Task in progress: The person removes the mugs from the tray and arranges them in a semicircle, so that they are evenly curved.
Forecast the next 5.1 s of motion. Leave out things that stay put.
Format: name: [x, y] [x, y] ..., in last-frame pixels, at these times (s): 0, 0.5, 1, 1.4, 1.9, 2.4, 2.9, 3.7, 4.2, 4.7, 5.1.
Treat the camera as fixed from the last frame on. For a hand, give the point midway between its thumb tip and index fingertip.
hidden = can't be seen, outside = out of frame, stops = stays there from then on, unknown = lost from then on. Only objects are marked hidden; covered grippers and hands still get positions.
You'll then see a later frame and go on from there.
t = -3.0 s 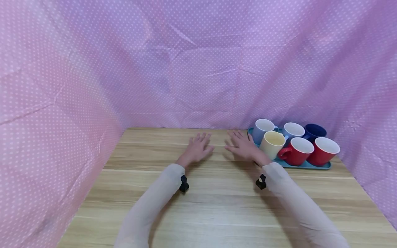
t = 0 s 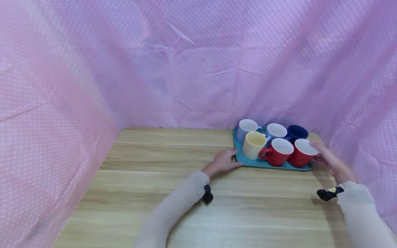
teal tray: [273, 153] [249, 151] [227, 150] [217, 149] [214, 148] stops
red mug: [303, 153] [279, 151] [253, 149] [242, 149] [238, 148] stops
red mug: [280, 152] [257, 151] [232, 150] [221, 149] [217, 148] stops
navy blue mug: [296, 134] [272, 132] [249, 132] [240, 131] [236, 130] stops
pale yellow mug: [254, 145] [231, 146] [208, 144] [197, 143] [194, 141] stops
light blue mug: [246, 130] [224, 130] [203, 128] [194, 126] stops
light blue mug: [275, 133] [252, 132] [230, 131] [220, 130] [216, 129] stops
left hand: [240, 158] [218, 160] [194, 158] [183, 156] [180, 154] stops

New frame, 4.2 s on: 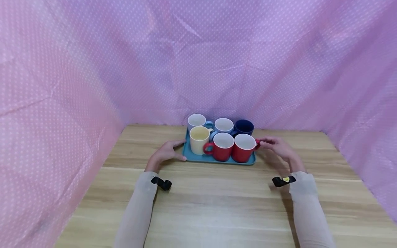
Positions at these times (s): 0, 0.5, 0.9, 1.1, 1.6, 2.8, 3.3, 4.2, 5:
red mug: [244, 148] [244, 147] [243, 148] [244, 148] [244, 148] [246, 147] [249, 146] [228, 137] [190, 157]
right hand: [259, 143] [260, 153] [260, 157] [260, 156] [260, 156] [264, 153] [268, 149] [250, 143] [207, 162]

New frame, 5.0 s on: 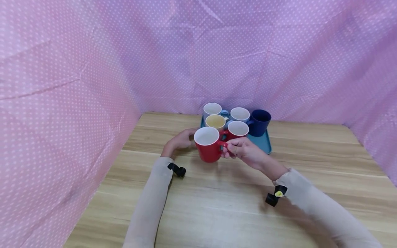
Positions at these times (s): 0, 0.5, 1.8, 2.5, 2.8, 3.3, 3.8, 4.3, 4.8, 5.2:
red mug: [208, 144] [205, 154] [212, 160] [213, 158] [213, 157] [212, 156] stops
right hand: [224, 149] [218, 158] [226, 171] [230, 163] [229, 161] [228, 159] [227, 163] [221, 167] [222, 153] [225, 139]

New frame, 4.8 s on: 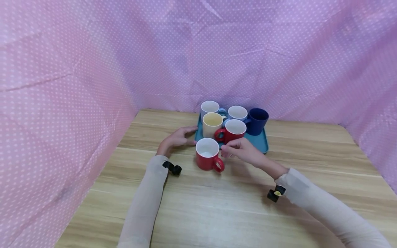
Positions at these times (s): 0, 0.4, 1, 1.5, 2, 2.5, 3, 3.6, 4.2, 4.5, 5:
right hand: [220, 152] [223, 138] [220, 137] [222, 138] [219, 138] [227, 143] [227, 142] [227, 143] [240, 143] stops

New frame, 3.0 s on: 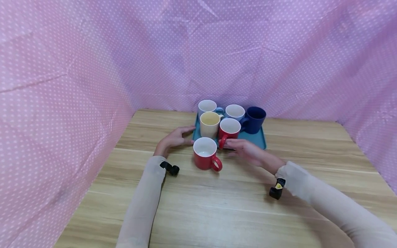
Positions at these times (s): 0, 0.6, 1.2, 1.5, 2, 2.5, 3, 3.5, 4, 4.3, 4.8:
red mug: [229, 132] [228, 132] [230, 132] [231, 132] [232, 131] [231, 131] [231, 129] [228, 132] [225, 137] [225, 140] [228, 144]
right hand: [224, 141] [224, 143] [238, 142] [240, 142] [240, 140] [242, 137] [244, 135] [243, 139] [243, 143] [243, 145] [247, 148]

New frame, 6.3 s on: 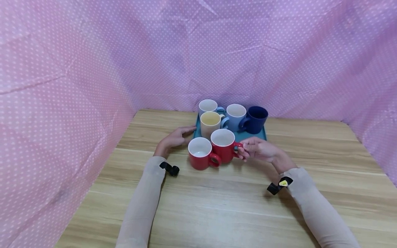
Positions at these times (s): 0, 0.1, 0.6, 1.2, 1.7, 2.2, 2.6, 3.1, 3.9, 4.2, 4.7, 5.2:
right hand: [243, 152] [244, 153] [242, 158] [236, 165] [234, 165] [234, 162] [233, 162] [237, 150] [248, 125] [246, 123] [248, 125] [252, 128]

